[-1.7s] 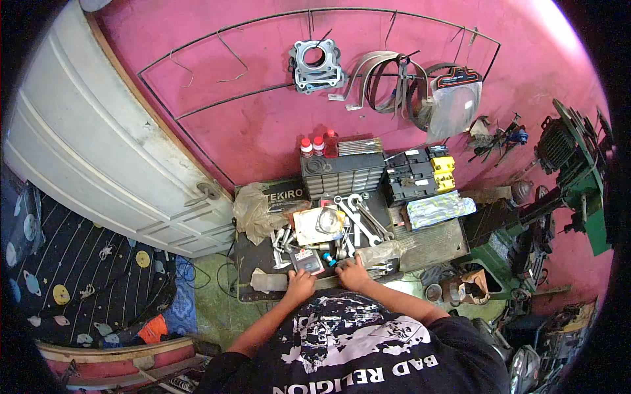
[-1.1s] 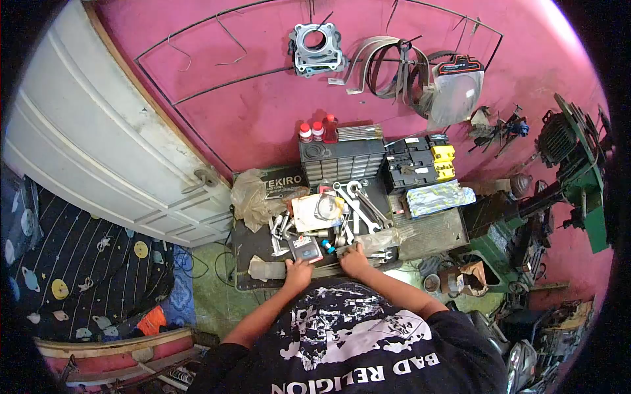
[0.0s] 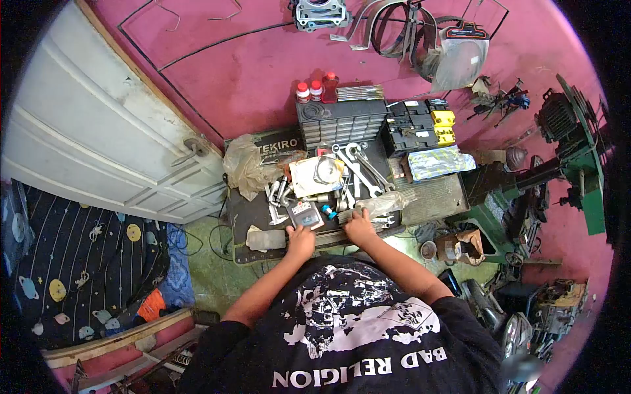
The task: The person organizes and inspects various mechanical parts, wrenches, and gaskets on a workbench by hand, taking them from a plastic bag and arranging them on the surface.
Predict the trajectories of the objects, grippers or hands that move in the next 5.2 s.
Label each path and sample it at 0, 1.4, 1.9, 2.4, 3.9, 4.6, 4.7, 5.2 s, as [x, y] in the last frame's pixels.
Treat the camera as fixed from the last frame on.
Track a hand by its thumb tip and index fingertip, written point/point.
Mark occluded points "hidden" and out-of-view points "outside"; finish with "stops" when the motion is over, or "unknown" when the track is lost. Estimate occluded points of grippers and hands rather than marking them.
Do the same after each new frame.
bunch of thin metal rods: hidden [442, 201] [430, 210] [449, 184] hidden hidden hidden hidden
left hand: [311, 238]/[309, 240] [426, 214]/[427, 211] [430, 213]/[432, 209] [395, 205]/[396, 200] [357, 222]/[345, 214] [324, 241]/[321, 231] [323, 240]/[321, 232] [321, 237]/[320, 234]
right hand: [349, 229]/[352, 230] [467, 191]/[464, 189] [451, 205]/[450, 200] [465, 174]/[460, 177] [397, 194]/[395, 201] [373, 228]/[370, 224] [365, 234]/[361, 229] [356, 230]/[356, 228]

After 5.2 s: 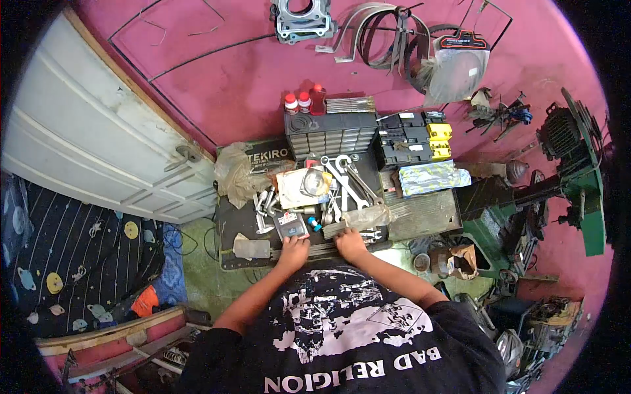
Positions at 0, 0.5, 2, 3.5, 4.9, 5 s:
left hand: [306, 248]/[304, 246] [307, 249]/[305, 249] [309, 249]/[307, 247] [308, 253]/[304, 253] [417, 232]/[419, 227] [419, 232]/[420, 228]
right hand: [340, 244]/[341, 242] [339, 241]/[340, 239] [339, 244]/[339, 238] [338, 248]/[339, 245] [447, 225]/[447, 219] [446, 225]/[446, 219]

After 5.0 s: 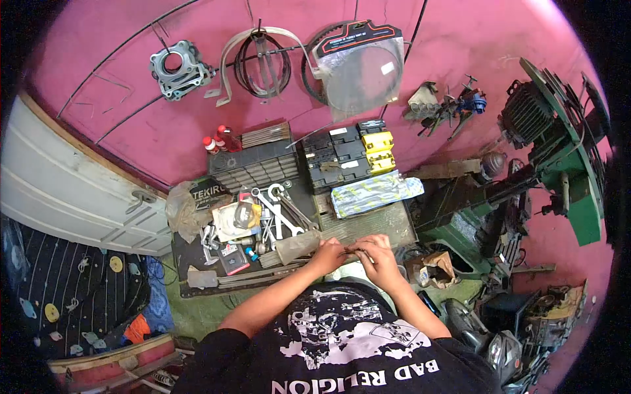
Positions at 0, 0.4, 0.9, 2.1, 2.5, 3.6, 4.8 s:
bunch of thin metal rods: [343, 252] [350, 248] [353, 232] hidden hidden hidden hidden
left hand: [350, 257]/[352, 252] [346, 252]/[349, 244] [315, 251]/[317, 247] [278, 258]/[273, 251] [244, 285]/[243, 278] [241, 277]/[241, 274] [240, 276]/[241, 274]
right hand: [358, 254]/[355, 248] [361, 247]/[361, 244] [377, 219]/[375, 226] [325, 238]/[323, 242] [299, 257]/[298, 255] [267, 272]/[269, 268] [269, 271]/[273, 270]

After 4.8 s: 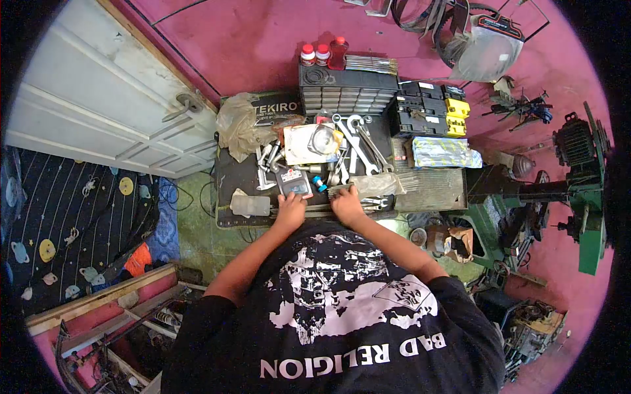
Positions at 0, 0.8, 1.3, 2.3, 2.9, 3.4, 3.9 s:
bunch of thin metal rods: hidden hidden hidden [417, 197] [439, 199] [444, 180] [419, 181]
left hand: [302, 208]/[302, 206] [304, 208]/[302, 208] [302, 211]/[303, 207] [399, 205]/[400, 201] [429, 206]/[429, 202] [394, 187]/[393, 184] [396, 181]/[393, 178]
right hand: [336, 206]/[338, 206] [336, 205]/[339, 204] [332, 206]/[333, 200] [447, 193]/[443, 190] [458, 202]/[456, 199] [468, 176]/[462, 176] [452, 172]/[447, 179]

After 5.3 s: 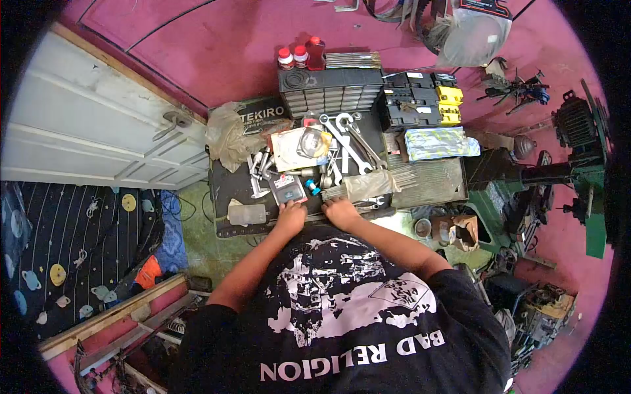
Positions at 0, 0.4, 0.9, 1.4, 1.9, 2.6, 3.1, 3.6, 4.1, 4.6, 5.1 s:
bunch of thin metal rods: hidden hidden hidden hidden hidden [341, 213] [420, 199] [452, 184] [397, 178] hidden hidden
left hand: [303, 215]/[301, 213] [300, 218]/[299, 212] [300, 219]/[300, 216] [302, 219]/[302, 216] [303, 219]/[300, 218] [320, 218]/[319, 216] [413, 206]/[415, 201] [401, 186]/[402, 180] [391, 183]/[391, 178] [383, 193]/[387, 182] [318, 208]/[316, 199]
right hand: [328, 213]/[327, 210] [325, 212]/[324, 208] [331, 213]/[333, 212] [332, 213]/[335, 212] [330, 214]/[332, 211] [382, 205]/[381, 201] [445, 200]/[443, 194] [464, 182]/[460, 183] [415, 168]/[411, 172] [387, 174]/[384, 181] [376, 188]/[377, 184]

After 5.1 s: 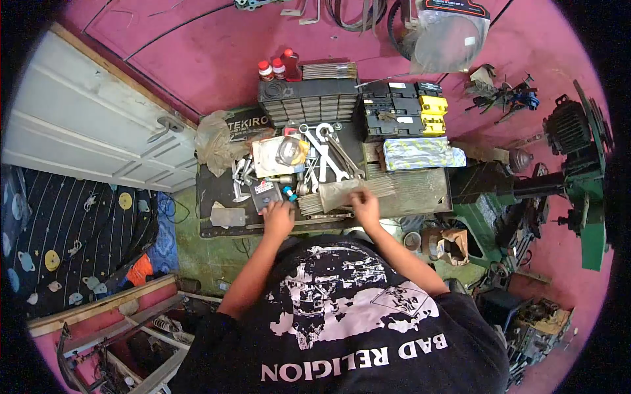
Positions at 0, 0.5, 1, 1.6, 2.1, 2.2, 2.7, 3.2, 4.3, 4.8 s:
bunch of thin metal rods: hidden hidden hidden hidden hidden hidden [291, 220] [303, 218] [401, 201] [430, 186]
left hand: [293, 213]/[292, 205] [280, 223]/[279, 222] [281, 224]/[280, 222] [280, 225]/[277, 226] [279, 224]/[280, 221] [279, 224]/[280, 222] [281, 225]/[279, 220] [279, 221]/[280, 221] [397, 209]/[400, 204] [367, 195]/[370, 186]
right hand: [350, 196]/[351, 193] [311, 221]/[312, 220] [309, 223]/[308, 218] [309, 222]/[312, 221] [308, 220]/[310, 218] [309, 220]/[311, 219] [307, 220]/[309, 215] [339, 211]/[340, 209] [422, 202]/[421, 196] [453, 180]/[449, 178]

